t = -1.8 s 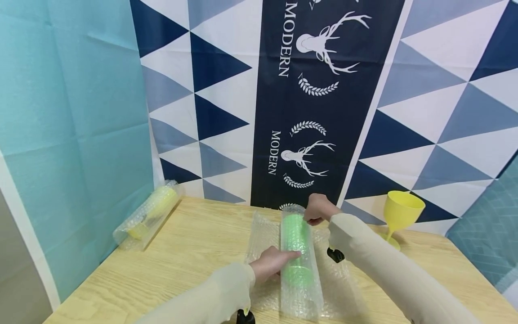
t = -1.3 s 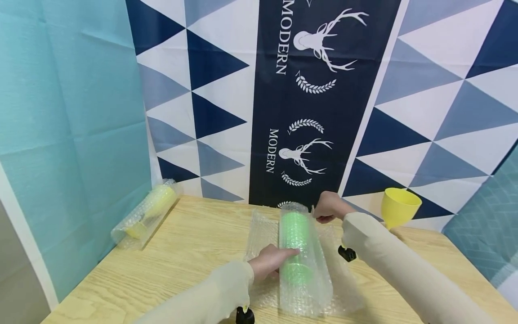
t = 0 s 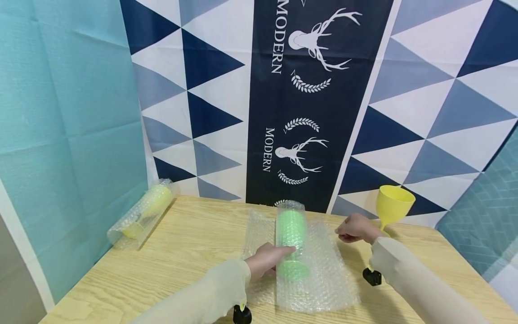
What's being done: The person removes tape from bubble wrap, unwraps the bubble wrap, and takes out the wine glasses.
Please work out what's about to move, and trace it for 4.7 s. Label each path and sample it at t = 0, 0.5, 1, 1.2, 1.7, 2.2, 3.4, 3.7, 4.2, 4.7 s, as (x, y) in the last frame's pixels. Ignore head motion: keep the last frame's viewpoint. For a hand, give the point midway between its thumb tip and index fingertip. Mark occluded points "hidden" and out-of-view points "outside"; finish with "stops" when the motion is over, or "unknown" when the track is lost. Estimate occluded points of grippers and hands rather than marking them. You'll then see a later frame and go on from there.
green plastic wine glass: (291, 240) (291, 240) (292, 240) (292, 240) (292, 240) (292, 240) (295, 239) (300, 238) (303, 231) (301, 232)
left hand: (295, 249) (294, 250) (295, 250) (295, 250) (294, 250) (294, 251) (294, 238) (307, 234) (338, 258) (328, 269)
right hand: (346, 235) (329, 236) (321, 255) (322, 261) (320, 273) (328, 277) (330, 283) (331, 281) (334, 284) (331, 280)

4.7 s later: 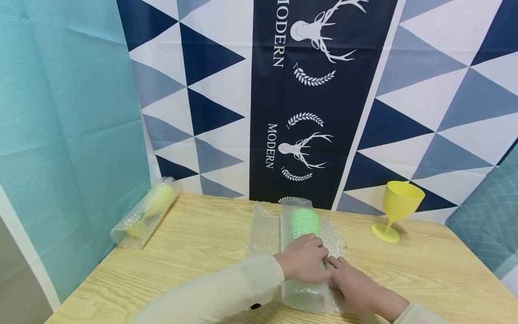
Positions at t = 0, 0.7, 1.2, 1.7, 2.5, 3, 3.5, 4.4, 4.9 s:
green plastic wine glass: (305, 230) (297, 235) stops
clear bubble wrap sheet: (301, 257) (297, 260) (298, 260) (295, 260) (287, 258) (286, 258) (287, 257) (288, 257) (291, 258)
left hand: (333, 268) (313, 263) (300, 259) (279, 261) (247, 264) (244, 268) (252, 272) (259, 282) (259, 281)
right hand: (336, 279) (336, 285) (335, 285) (336, 283) (336, 283) (335, 283) (335, 281) (335, 282) (333, 261)

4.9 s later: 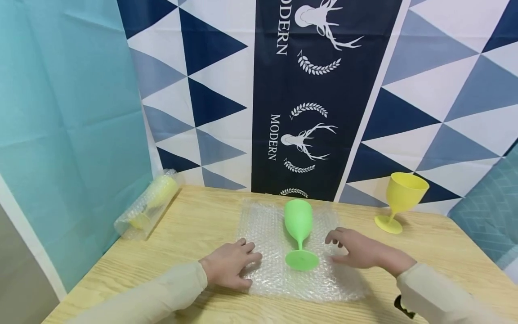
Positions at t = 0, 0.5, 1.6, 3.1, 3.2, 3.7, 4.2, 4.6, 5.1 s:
right hand: (336, 254) (327, 230) (319, 208) (303, 206) (302, 206) (299, 210) (301, 210) (301, 210) (305, 208)

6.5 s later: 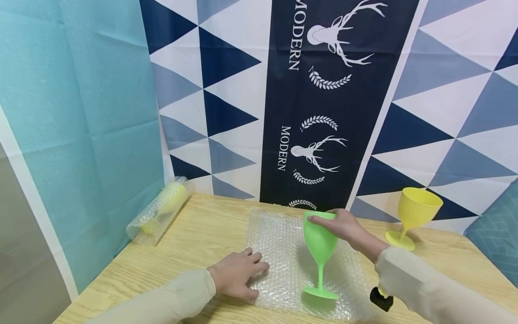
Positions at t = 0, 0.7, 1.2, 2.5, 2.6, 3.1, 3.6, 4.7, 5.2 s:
green plastic wine glass: (321, 250) (320, 258) (322, 262) (331, 271) (334, 271) (346, 267) (359, 257) (387, 220) (386, 214)
right hand: (324, 223) (323, 224) (325, 229) (338, 242) (340, 242) (354, 234) (367, 224) (400, 192) (399, 189)

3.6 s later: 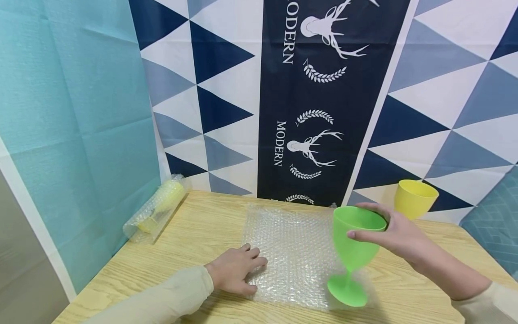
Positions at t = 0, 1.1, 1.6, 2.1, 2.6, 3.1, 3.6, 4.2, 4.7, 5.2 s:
green plastic wine glass: (355, 251) (383, 214) (383, 208) (376, 202) (373, 204) stops
right hand: (362, 218) (396, 186) (395, 182) (390, 179) (388, 182) (387, 183) (384, 184) (384, 186) (384, 187) (381, 193)

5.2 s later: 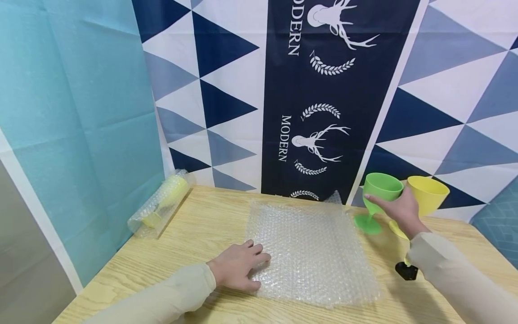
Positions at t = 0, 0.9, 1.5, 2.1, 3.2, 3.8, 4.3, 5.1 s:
left hand: (272, 273) (272, 273) (273, 274) (273, 274) (274, 273) (272, 272) (274, 267) (239, 211)
right hand: (389, 190) (390, 210) (378, 218) (348, 233) (356, 267) (353, 284) stops

